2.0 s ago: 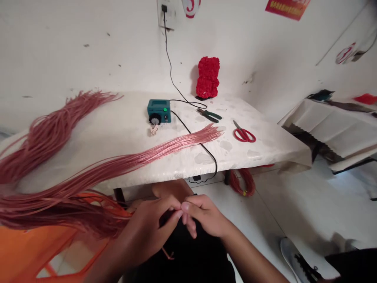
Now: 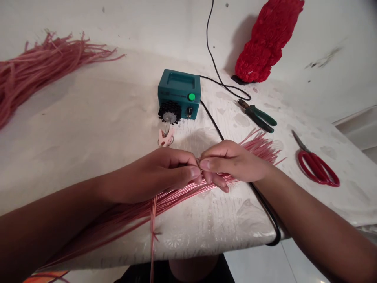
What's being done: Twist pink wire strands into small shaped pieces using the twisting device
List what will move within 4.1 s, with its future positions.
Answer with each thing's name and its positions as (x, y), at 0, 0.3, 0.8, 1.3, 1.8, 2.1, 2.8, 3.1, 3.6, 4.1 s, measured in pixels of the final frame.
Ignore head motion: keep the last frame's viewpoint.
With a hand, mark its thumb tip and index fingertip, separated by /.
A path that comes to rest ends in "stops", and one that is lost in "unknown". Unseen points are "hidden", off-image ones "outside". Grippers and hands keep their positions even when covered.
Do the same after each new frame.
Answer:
single pink wire strand: (154, 220) (153, 225) (143, 247) outside (134, 279) (134, 276) (134, 275) (137, 282) (138, 282) outside
left hand: (200, 173)/(190, 187) (201, 172)/(193, 185) (196, 177)/(192, 193) (147, 165)/(154, 173) (144, 166)/(149, 172) (146, 163)/(150, 172) (150, 163)/(156, 170) (152, 163)/(158, 170) (157, 164)/(158, 172) (161, 161)/(161, 169)
right hand: (200, 164)/(209, 182) (200, 149)/(208, 171) (191, 145)/(197, 158) (175, 132)/(167, 132) (170, 126)/(162, 127) (175, 142)/(157, 127) (174, 134)/(162, 131) (174, 131)/(166, 130) (170, 136)/(157, 130) (169, 135)/(160, 129)

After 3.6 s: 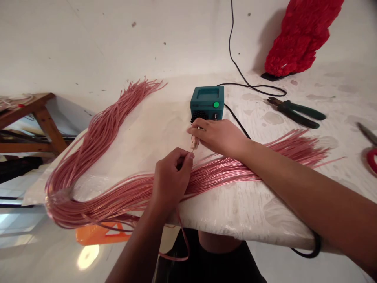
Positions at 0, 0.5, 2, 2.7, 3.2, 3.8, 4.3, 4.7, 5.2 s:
single pink wire strand: (182, 228) (184, 232) (184, 231) (181, 226) (183, 229) (185, 233) (185, 227) (179, 217) (176, 214)
left hand: (191, 156)/(192, 162) (194, 154)/(194, 160) (193, 152)/(193, 157) (191, 153)/(192, 159) (192, 152)/(193, 157) (192, 157)/(192, 163) (189, 158)/(193, 162) (172, 151)/(178, 154) (174, 154)/(177, 153)
right hand: (200, 136)/(190, 133) (199, 135)/(192, 132) (202, 134)/(192, 130) (220, 118)/(212, 105) (222, 119)/(213, 107) (222, 119)/(214, 107) (221, 118)/(213, 104) (192, 147)/(186, 150) (187, 162)/(193, 163)

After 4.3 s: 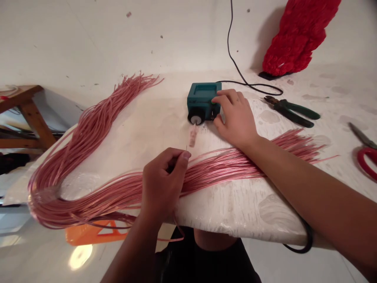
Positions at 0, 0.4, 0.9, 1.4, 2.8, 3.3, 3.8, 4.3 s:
single pink wire strand: (178, 226) (172, 216) (169, 213) (169, 209) (178, 204) (181, 205) (169, 217) (160, 222)
left hand: (184, 155)/(188, 159) (167, 147)/(173, 151) (168, 150)/(171, 150) (162, 149)/(167, 149) (184, 160)/(190, 151) (180, 155)/(183, 163) (187, 160)/(183, 162) (186, 166)/(182, 182)
right hand: (218, 115)/(210, 101) (187, 143)/(182, 147) (182, 159)/(188, 161) (186, 155)/(184, 155) (185, 156)/(186, 160) (185, 158)/(188, 162) (187, 166)/(189, 168) (185, 170)/(186, 172)

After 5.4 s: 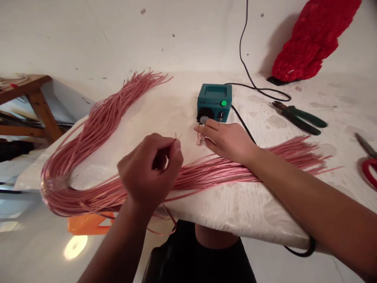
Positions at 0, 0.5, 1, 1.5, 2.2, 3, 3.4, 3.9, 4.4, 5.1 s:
single pink wire strand: (170, 215) (172, 223) (179, 218) (170, 216) (172, 213) (174, 213) (175, 215) (175, 215) (170, 220) (156, 275)
left hand: (177, 146)/(176, 150) (205, 155)/(202, 161) (210, 147)/(205, 153) (198, 151)/(193, 156) (198, 148)/(193, 154) (198, 149)/(195, 152) (198, 149)/(196, 154) (199, 155)/(198, 161) (194, 151)/(196, 156) outside
right hand: (210, 138)/(196, 130) (209, 131)/(197, 123) (207, 132)/(199, 128) (209, 131)/(199, 127) (208, 133)/(198, 125) (226, 123)/(220, 104) (225, 123)/(220, 104) (225, 122)/(222, 103) (227, 121)/(223, 107) outside

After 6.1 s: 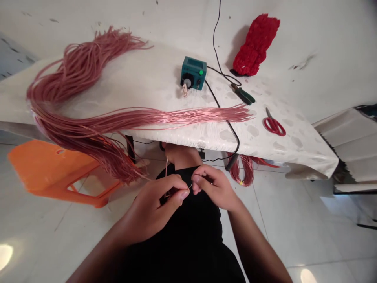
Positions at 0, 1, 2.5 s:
single pink wire strand: (190, 187) (193, 181) (203, 183)
left hand: (182, 191)/(186, 197) (181, 183)/(182, 177) (195, 188)/(193, 197)
right hand: (194, 178)/(194, 182) (189, 181)/(179, 189) (207, 178)/(191, 180)

